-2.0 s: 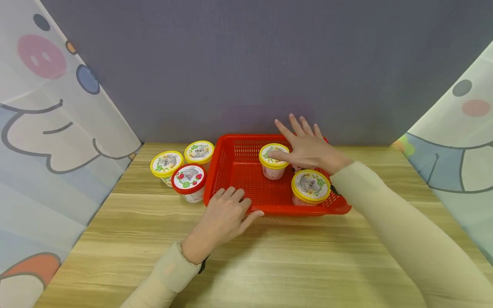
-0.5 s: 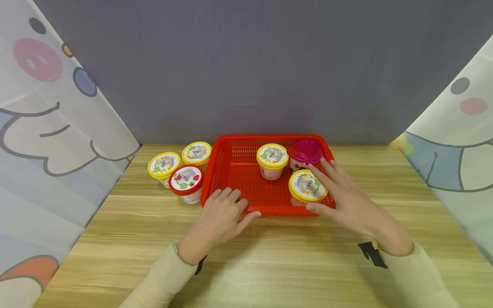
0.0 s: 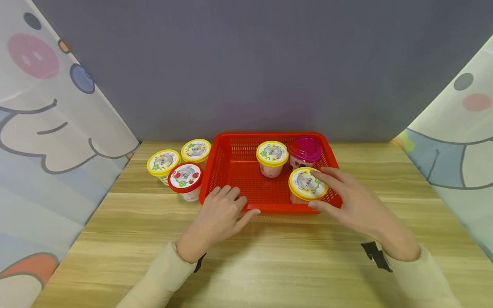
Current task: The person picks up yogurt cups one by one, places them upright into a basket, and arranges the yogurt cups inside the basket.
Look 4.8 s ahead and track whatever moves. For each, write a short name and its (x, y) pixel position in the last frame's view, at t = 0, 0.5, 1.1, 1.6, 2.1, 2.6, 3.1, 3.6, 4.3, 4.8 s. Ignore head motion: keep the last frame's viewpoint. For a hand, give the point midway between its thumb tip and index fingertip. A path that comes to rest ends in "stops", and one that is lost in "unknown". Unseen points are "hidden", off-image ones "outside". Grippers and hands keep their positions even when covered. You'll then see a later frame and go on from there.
left hand: (248, 215) (248, 215) (248, 215) (248, 210) (220, 175) (195, 164) (194, 172) (195, 177) (198, 178) (191, 178)
right hand: (313, 192) (314, 208) (316, 216) (317, 216) (317, 216) (316, 215) stops

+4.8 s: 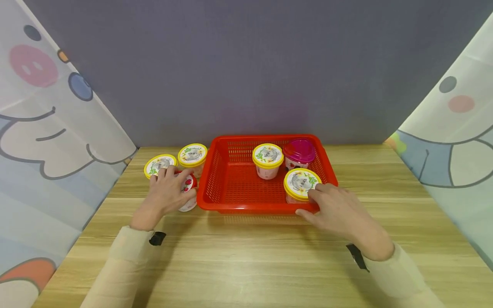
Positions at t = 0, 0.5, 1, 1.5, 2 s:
yogurt cup with red-rimmed lid: (183, 190) (181, 182) (180, 169) (190, 151) (218, 146)
left hand: (189, 181) (184, 171) (183, 157) (195, 138) (227, 135)

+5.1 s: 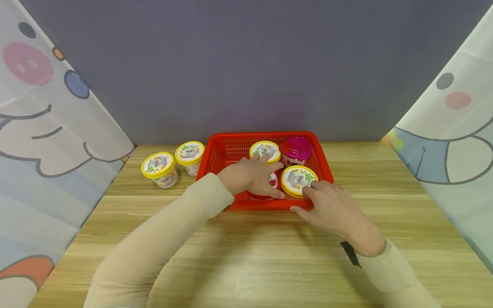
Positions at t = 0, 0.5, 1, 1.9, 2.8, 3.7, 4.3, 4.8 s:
yogurt cup with yellow-rimmed lid: (160, 169) (160, 169) (160, 169) (160, 169) (161, 169) (159, 168) (161, 160) (166, 145)

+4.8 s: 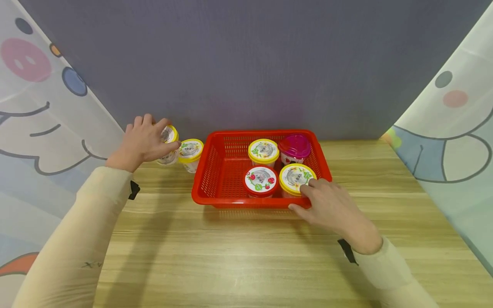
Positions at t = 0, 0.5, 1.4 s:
yogurt cup with yellow-rimmed lid: (164, 143) (183, 136) (213, 136)
left hand: (169, 133) (188, 125) (218, 126)

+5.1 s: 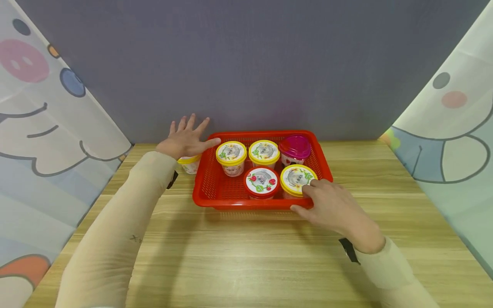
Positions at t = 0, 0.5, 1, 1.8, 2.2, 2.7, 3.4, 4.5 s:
yogurt cup with yellow-rimmed lid: (190, 159) (190, 159) (190, 159) (188, 160) (183, 156) (180, 146) (191, 140) (222, 171)
left hand: (210, 127) (194, 133) (197, 145) (198, 150) (191, 147) (186, 134) (199, 131) (235, 165)

